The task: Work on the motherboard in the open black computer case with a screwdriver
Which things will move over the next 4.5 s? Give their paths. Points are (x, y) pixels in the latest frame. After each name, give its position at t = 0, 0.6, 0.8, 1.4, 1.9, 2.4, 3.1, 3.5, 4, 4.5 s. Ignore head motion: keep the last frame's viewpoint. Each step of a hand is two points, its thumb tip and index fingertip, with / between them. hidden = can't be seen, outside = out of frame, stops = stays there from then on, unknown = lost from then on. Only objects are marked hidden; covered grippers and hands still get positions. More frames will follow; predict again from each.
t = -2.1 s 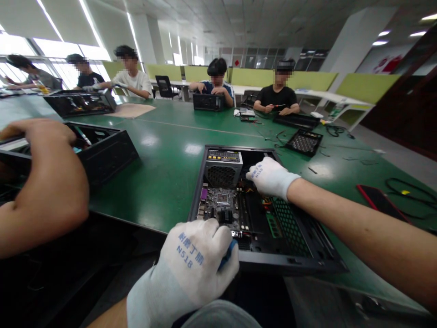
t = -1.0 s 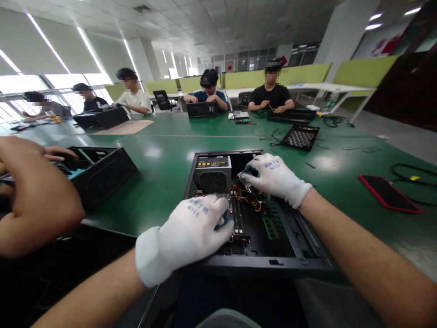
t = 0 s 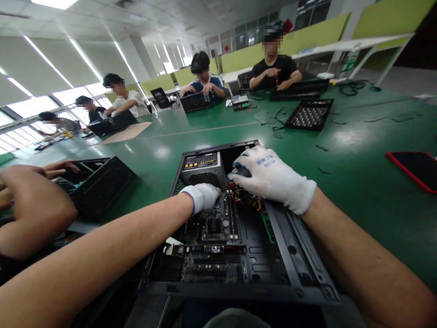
black computer case with dark motherboard: (229, 223) (229, 223) (229, 223) (229, 223) (229, 223) (223, 224) (159, 215) (113, 200) (81, 190) (81, 190)
black computer case with red expansion card: (197, 102) (197, 102) (197, 102) (197, 102) (197, 102) (197, 102) (197, 102) (197, 102) (197, 136) (199, 146)
left hand: (212, 210)/(217, 198) (210, 209)/(215, 199) (210, 208)/(215, 199) (213, 210)/(215, 199) (212, 214)/(217, 202) (226, 205)/(225, 190) (112, 188)/(124, 186) (171, 233)/(174, 224) (180, 223)/(183, 221) (180, 222)/(183, 222)
right hand: (232, 176)/(238, 166) (231, 177)/(237, 167) (231, 177)/(237, 167) (230, 177)/(237, 167) (231, 177)/(238, 167) (260, 176)/(267, 152) (211, 180)/(210, 164) unknown

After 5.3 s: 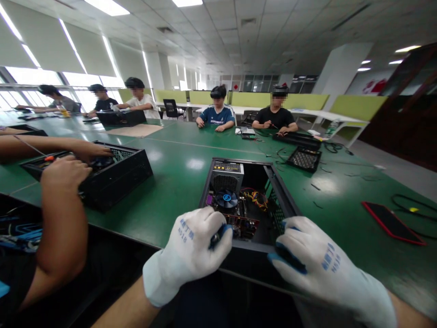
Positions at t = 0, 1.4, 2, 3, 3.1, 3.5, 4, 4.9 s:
black computer case with red expansion card: (244, 211) (258, 222) stops
CPU cooler with blue fan: (225, 199) (228, 204) (241, 197) (252, 190) (252, 189) (256, 184) (263, 186) (268, 188)
left hand: (227, 228)/(221, 233) (239, 247)/(230, 255) (239, 249)/(231, 254) (238, 247)/(231, 251) (238, 247)/(231, 252) (238, 248)/(231, 254) (237, 222)/(236, 216) (227, 215)/(232, 206)
right hand: (274, 257)/(282, 254) (234, 212)/(235, 212) (247, 210)/(247, 208) (256, 193)/(255, 192) (255, 191)/(255, 191) (251, 186)/(256, 183) (257, 187)/(256, 182) (258, 190)/(256, 184)

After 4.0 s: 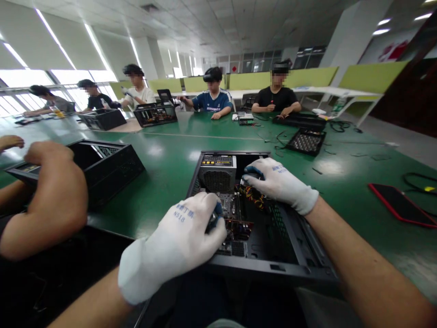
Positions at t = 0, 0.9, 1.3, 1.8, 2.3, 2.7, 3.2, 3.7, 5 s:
black computer case with red expansion card: (249, 214) (249, 214) (249, 214) (249, 214) (249, 214) (249, 214) (249, 214) (249, 214) (152, 186)
left hand: (218, 217)/(218, 211) (219, 207)/(225, 197) (221, 204)/(224, 199) (219, 205)/(223, 199) (219, 206)/(224, 199) (221, 205)/(225, 198) (221, 207)/(225, 199) (226, 209)/(228, 192) (207, 246)/(209, 234)
right hand: (246, 177)/(247, 171) (246, 180)/(246, 174) (246, 182)/(247, 175) (246, 183)/(246, 175) (246, 183)/(246, 176) (246, 183)/(246, 177) (246, 183)/(246, 176) (248, 177)/(247, 170) (178, 168)/(188, 159)

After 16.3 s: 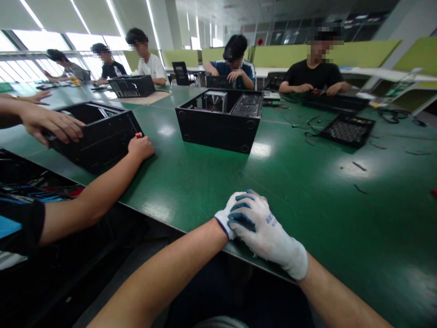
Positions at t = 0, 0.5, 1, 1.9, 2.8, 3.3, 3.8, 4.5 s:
black computer case with blue motherboard: (221, 118) (221, 118) (221, 118) (218, 118) (259, 159) (289, 214) (292, 228) (301, 239)
right hand: (230, 223)/(230, 219) (232, 218)/(231, 216) (235, 198)/(234, 186) (226, 123)/(229, 115) (277, 197)/(280, 189) outside/(344, 301) unknown

